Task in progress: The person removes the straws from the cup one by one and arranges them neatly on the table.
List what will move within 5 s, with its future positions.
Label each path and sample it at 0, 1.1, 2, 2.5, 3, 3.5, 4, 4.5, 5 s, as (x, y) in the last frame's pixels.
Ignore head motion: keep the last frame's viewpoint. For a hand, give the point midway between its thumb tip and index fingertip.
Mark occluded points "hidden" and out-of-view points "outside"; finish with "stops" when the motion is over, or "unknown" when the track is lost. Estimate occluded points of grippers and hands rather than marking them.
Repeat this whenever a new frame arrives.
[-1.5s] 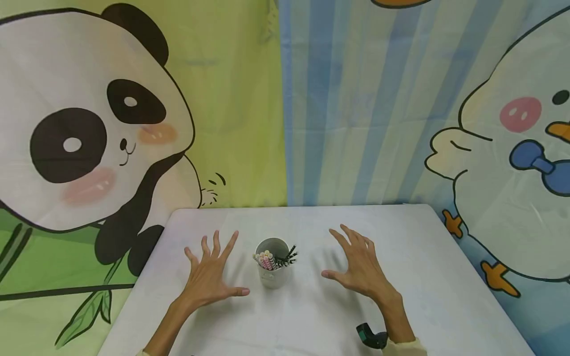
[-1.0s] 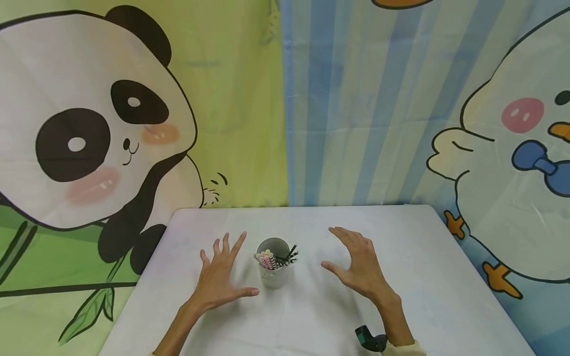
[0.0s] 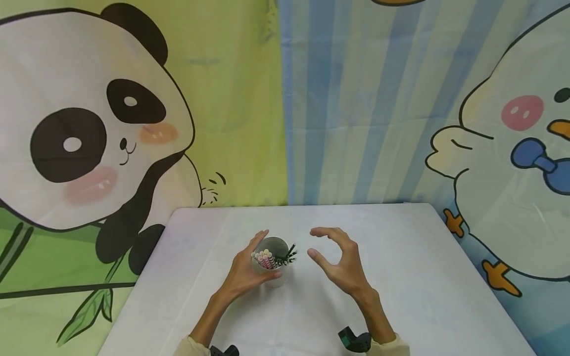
black-and-white striped straw: hidden hidden hidden hidden (275, 258) (276, 252) (279, 248) (283, 244) (288, 235)
right hand: (308, 243) (273, 253) (266, 258) (267, 259) (270, 250) (273, 241) (279, 234) (286, 226) (297, 216)

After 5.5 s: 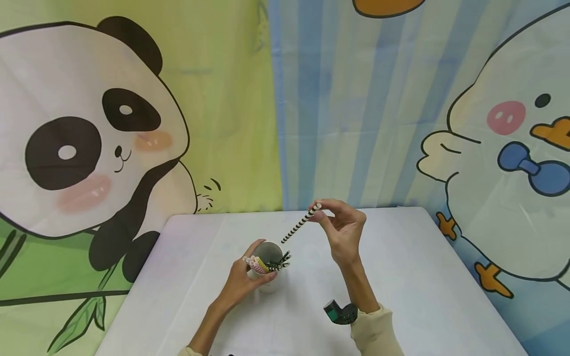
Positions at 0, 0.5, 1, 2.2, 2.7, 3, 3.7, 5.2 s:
black-and-white striped straw: (300, 224) (319, 220) (329, 221) (337, 231) (337, 233) (336, 235) (335, 237) (336, 240)
right hand: (311, 210) (316, 210) (310, 217) (308, 233) (308, 234) (308, 236) stops

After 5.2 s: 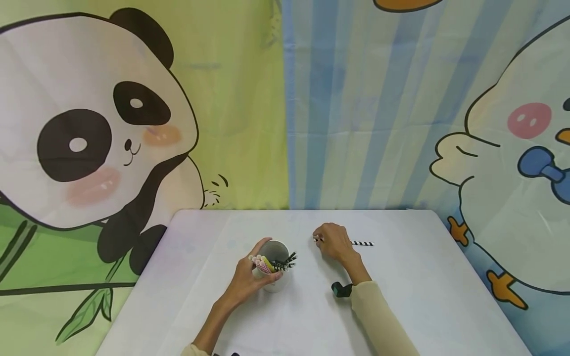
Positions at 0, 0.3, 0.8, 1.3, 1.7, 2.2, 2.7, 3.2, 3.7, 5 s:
yellow straw: (267, 263) (267, 263) (267, 263) (267, 263) (267, 263) (267, 263) (267, 263) (267, 263) (268, 263) (274, 252)
right hand: (312, 239) (313, 234) (311, 231) (303, 225) (294, 229) (279, 238) (268, 252) (263, 260) (261, 263) (270, 241)

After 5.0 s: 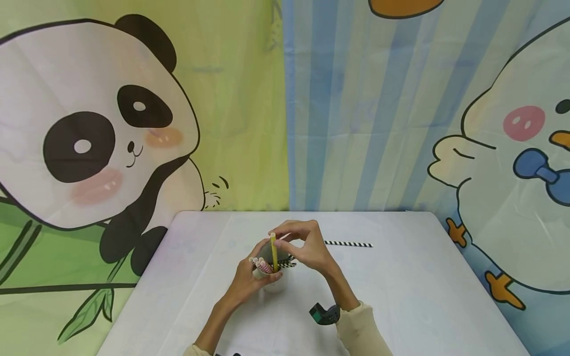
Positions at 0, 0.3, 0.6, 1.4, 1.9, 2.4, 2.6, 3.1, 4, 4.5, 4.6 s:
yellow straw: (274, 252) (275, 249) (280, 245) (285, 237) (296, 227) (316, 221) (320, 222) (328, 227) (340, 238) (347, 245) (346, 246)
right hand: (270, 241) (274, 236) (281, 229) (292, 217) (308, 207) (327, 202) (330, 204) (326, 213) (320, 232) (321, 241) (321, 243)

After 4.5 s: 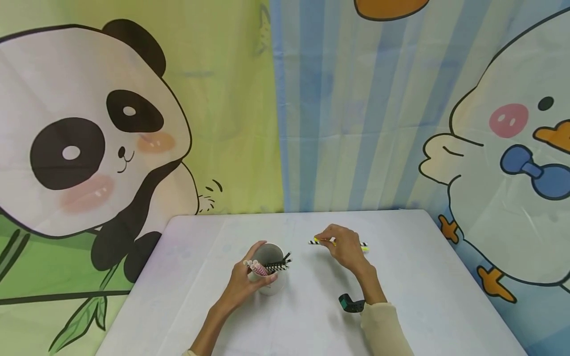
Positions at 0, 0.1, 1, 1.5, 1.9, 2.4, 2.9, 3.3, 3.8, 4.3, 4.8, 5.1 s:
right hand: (316, 242) (316, 244) (313, 249) (312, 250) (312, 251) (311, 251) (310, 250) (310, 250) (310, 240) (301, 228) (262, 261) (255, 270)

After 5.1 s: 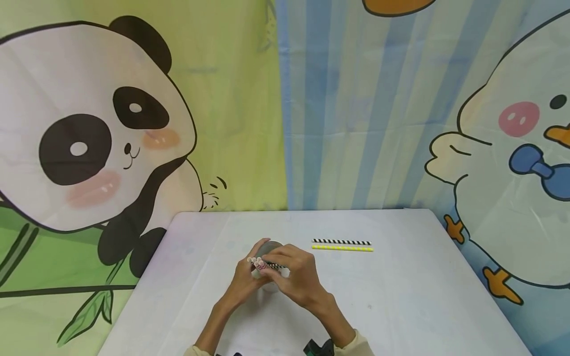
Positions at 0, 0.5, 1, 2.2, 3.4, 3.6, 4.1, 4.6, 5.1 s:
red-and-white striped straw: (263, 266) (263, 266) (264, 262) (280, 250) (314, 229) (318, 229) (327, 232) (331, 243) (338, 249)
right hand: (259, 267) (257, 266) (258, 261) (283, 236) (322, 218) (324, 219) (318, 228) (313, 235) (315, 245)

